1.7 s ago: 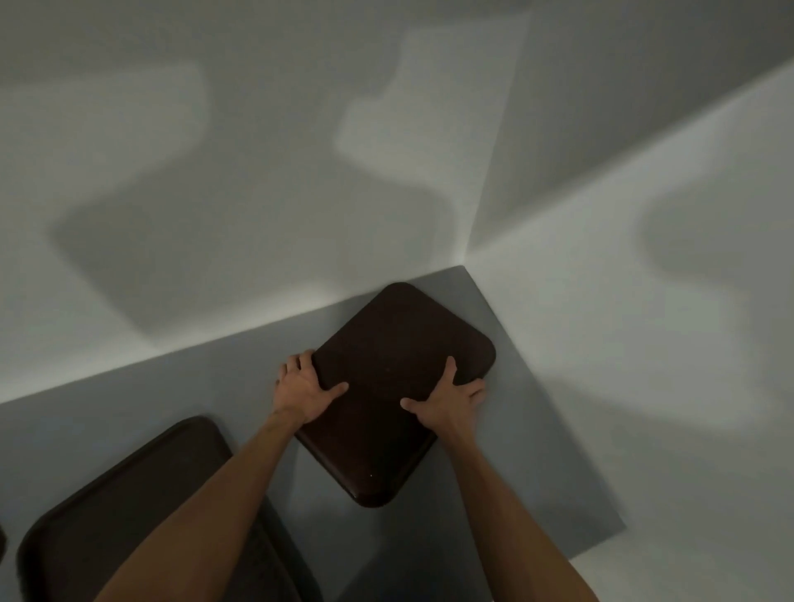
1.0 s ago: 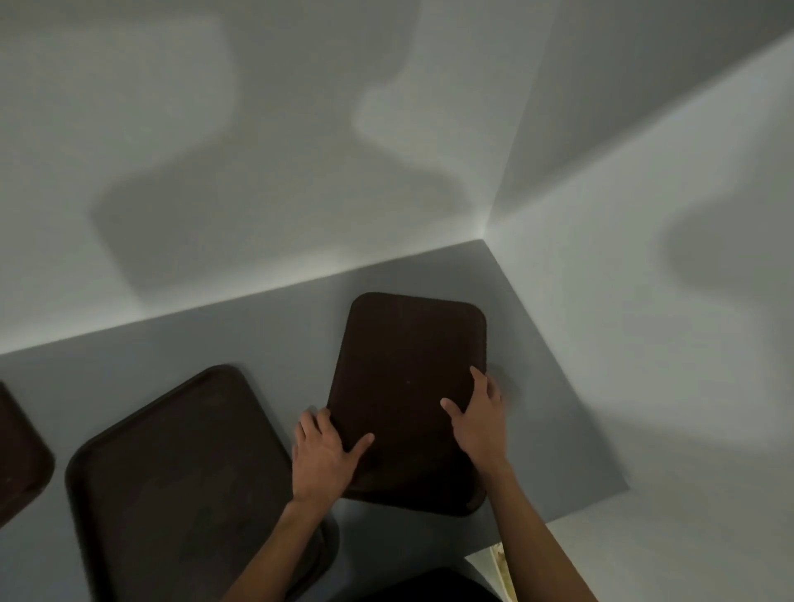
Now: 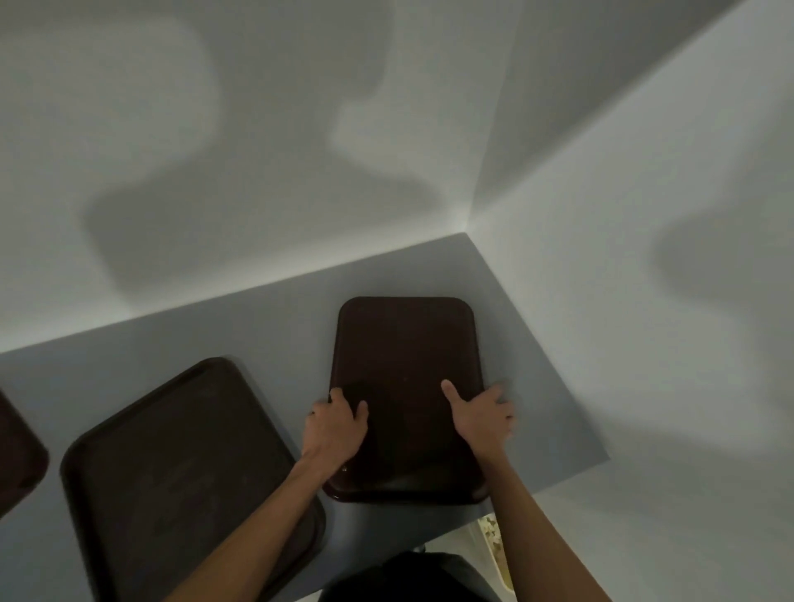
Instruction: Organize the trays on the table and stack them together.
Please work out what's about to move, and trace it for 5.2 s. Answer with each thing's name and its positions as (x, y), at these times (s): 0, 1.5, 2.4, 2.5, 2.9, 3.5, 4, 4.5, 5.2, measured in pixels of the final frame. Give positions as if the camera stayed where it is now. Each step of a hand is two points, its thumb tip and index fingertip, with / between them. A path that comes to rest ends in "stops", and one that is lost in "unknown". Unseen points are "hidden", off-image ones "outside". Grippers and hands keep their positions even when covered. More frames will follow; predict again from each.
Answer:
dark reddish-brown tray: (406, 395) (386, 385) (393, 370) (392, 371) (394, 380) (386, 384) stops
black-brown tray: (184, 494) (184, 494) (184, 494) (184, 494) (184, 494) (184, 494) (184, 494) (174, 528) (270, 437)
left hand: (363, 402)/(341, 400) (306, 361)/(306, 370) (328, 401)/(318, 372) (329, 402)/(316, 375) (329, 414)/(317, 386) (297, 415)/(286, 392) (119, 535)/(91, 511) (77, 574)/(63, 576) (172, 444)/(168, 439)
right hand: (444, 382)/(496, 393) (479, 399)/(476, 395) (480, 416)/(478, 364) (480, 417)/(479, 364) (484, 426)/(479, 372) (448, 397)/(457, 367) (283, 465)/(289, 434) (292, 510)/(294, 493) (371, 437)/(385, 431)

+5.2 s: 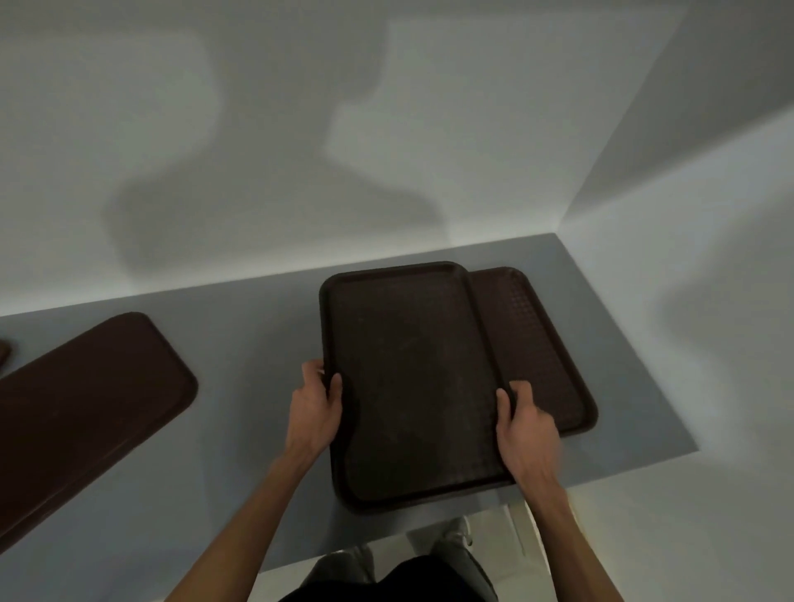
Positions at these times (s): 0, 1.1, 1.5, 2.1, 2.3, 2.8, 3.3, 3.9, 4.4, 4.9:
black-brown tray: (416, 382) (499, 360) (493, 365) (440, 388) (411, 396) (329, 421) (303, 420) (289, 419) stops
dark reddish-brown tray: (77, 416) (77, 416) (77, 416) (77, 416) (77, 416) (77, 416) (77, 416) (77, 416) (137, 407) (157, 409)
left hand: (336, 377)/(330, 372) (439, 371)/(428, 349) (435, 378)/(420, 368) (378, 419)/(359, 403) (344, 427)/(337, 427) (246, 462)/(243, 457) (217, 463)/(216, 467) (67, 510)/(63, 510) outside outside
right hand: (505, 393)/(513, 391) (574, 365)/(576, 365) (568, 372)/(572, 380) (517, 397)/(518, 387) (488, 406)/(493, 402) (399, 418)/(411, 418) (373, 413)/(387, 416) (269, 406)/(275, 409) (115, 409)/(148, 391) (120, 412)/(170, 374)

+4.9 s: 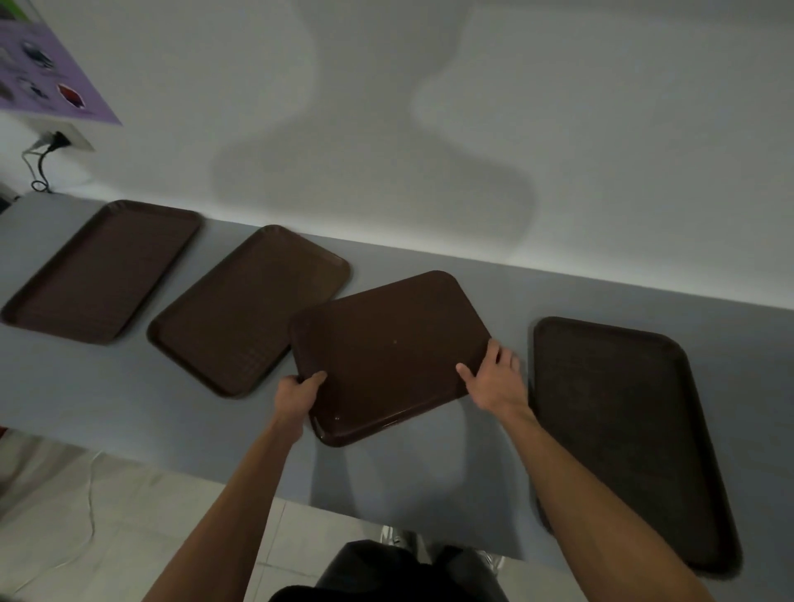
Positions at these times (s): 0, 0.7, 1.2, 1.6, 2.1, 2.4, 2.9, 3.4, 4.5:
dark reddish-brown tray: (392, 354) (413, 307) (491, 342) (491, 344) (596, 406) (640, 438) (642, 472) (666, 451) (528, 405)
left hand: (324, 372)/(317, 384) (365, 316)/(358, 310) (467, 408)/(442, 391) (410, 325)/(392, 319) (501, 363)/(498, 383) (546, 413)/(540, 415) (544, 446)/(542, 445) (562, 427)/(546, 401) (413, 432)/(413, 398)
right hand: (460, 363)/(495, 343) (489, 335)/(489, 341) (557, 319)/(533, 321) (577, 358)/(567, 338) (712, 438)/(708, 428) (743, 474)/(739, 477) (716, 493)/(714, 486) (720, 470)/(717, 464) (563, 454)/(574, 411)

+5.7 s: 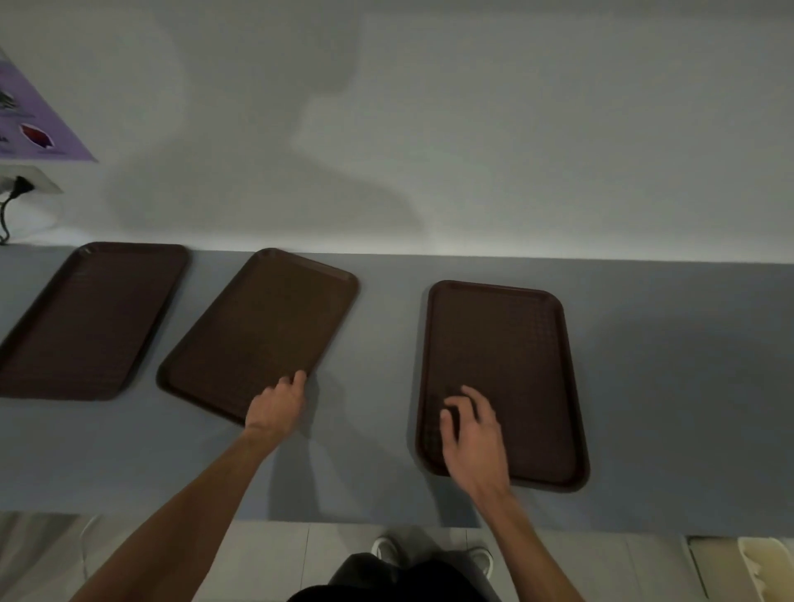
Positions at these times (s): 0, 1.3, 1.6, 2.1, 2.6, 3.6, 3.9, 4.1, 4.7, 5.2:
lighter brown tray: (261, 333) (394, 398) (426, 416) (487, 389) (486, 390) (491, 387) (527, 376) stops
dark reddish-brown tray: (89, 318) (89, 318) (89, 318) (89, 318) (89, 318) (89, 318) (89, 318) (89, 318) (102, 313) (140, 355)
left hand: (293, 393)/(297, 372) (367, 386)/(365, 368) (351, 376)/(339, 357) (420, 376)/(420, 379) (432, 384)/(428, 362) (419, 402)/(421, 384) (313, 442)/(321, 426) (219, 475)/(231, 464) (106, 405)/(93, 390) (166, 436)/(166, 427)
right hand: (448, 414)/(449, 406) (454, 375)/(441, 370) (511, 392)/(508, 386) (577, 391)/(578, 387) (573, 394)/(577, 382) (555, 408)/(576, 379) (448, 417)/(453, 401) (359, 442)/(357, 430) (268, 446)/(277, 408) (262, 438)/(274, 409)

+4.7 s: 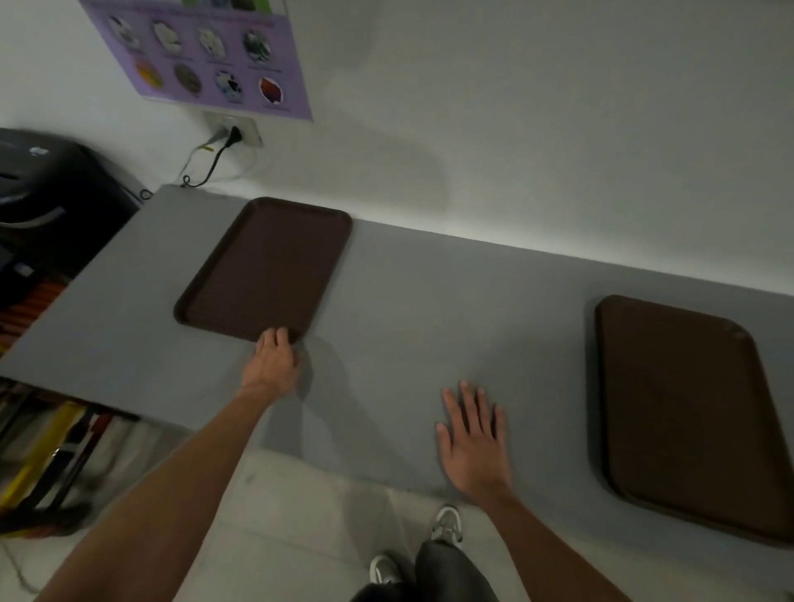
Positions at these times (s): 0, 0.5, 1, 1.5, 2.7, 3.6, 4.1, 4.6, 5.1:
lighter brown tray: (695, 412) (695, 412) (695, 412) (695, 412) (695, 412) hidden hidden (674, 419) (673, 421)
dark reddish-brown tray: (266, 267) (296, 313) (346, 357) (366, 393) (609, 413) (635, 413) (628, 406) (524, 369) (468, 367)
left hand: (296, 357)/(283, 340) (346, 398)/(346, 388) (332, 397)/(324, 387) (294, 423)/(283, 433) (582, 404)/(573, 411) (648, 401)/(622, 376) (631, 393)/(620, 392) (540, 363)/(527, 361) (464, 362)/(456, 360)
right hand: (444, 429)/(453, 393) (443, 420)/(449, 393) (429, 395)/(439, 398) (442, 425)/(463, 425) outside/(787, 462) outside outside (785, 445)/outside outside

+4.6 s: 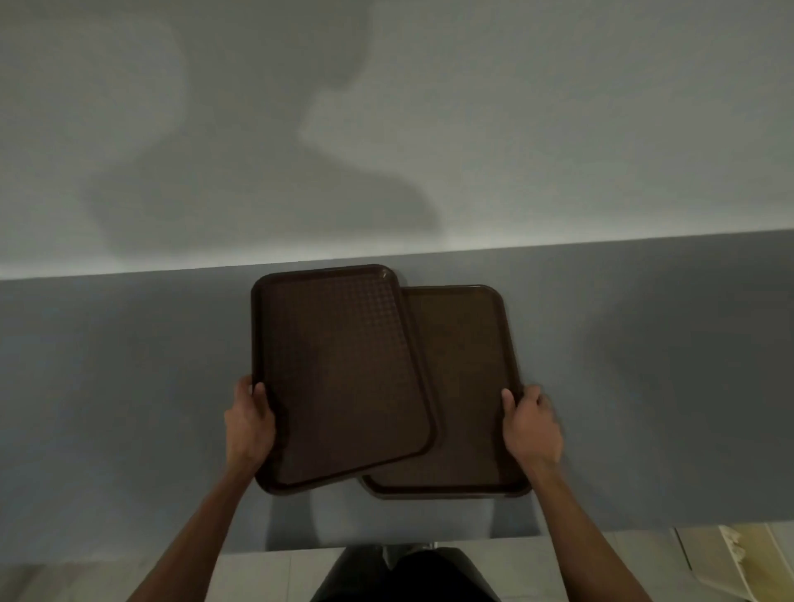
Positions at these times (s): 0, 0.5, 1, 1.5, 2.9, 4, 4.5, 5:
lighter brown tray: (462, 387) (460, 390) (486, 365) (442, 390) (401, 401) (436, 421) (459, 429) (547, 397)
dark reddish-brown tray: (341, 375) (285, 389) (308, 392) (316, 392) hidden hidden hidden hidden
left hand: (256, 388)/(256, 387) (199, 405)/(202, 402) (231, 400)/(232, 398) (291, 396)/(290, 389) (313, 416)/(309, 422) (326, 440)/(313, 436) (401, 464)/(393, 486) (534, 403)/(520, 426)
right hand: (510, 394)/(526, 406) (521, 392)/(529, 408) (555, 379)/(560, 396) (496, 394)/(501, 403) (474, 413)/(482, 410) (548, 477)/(561, 475) (632, 482)/(634, 473) (779, 440)/(771, 434)

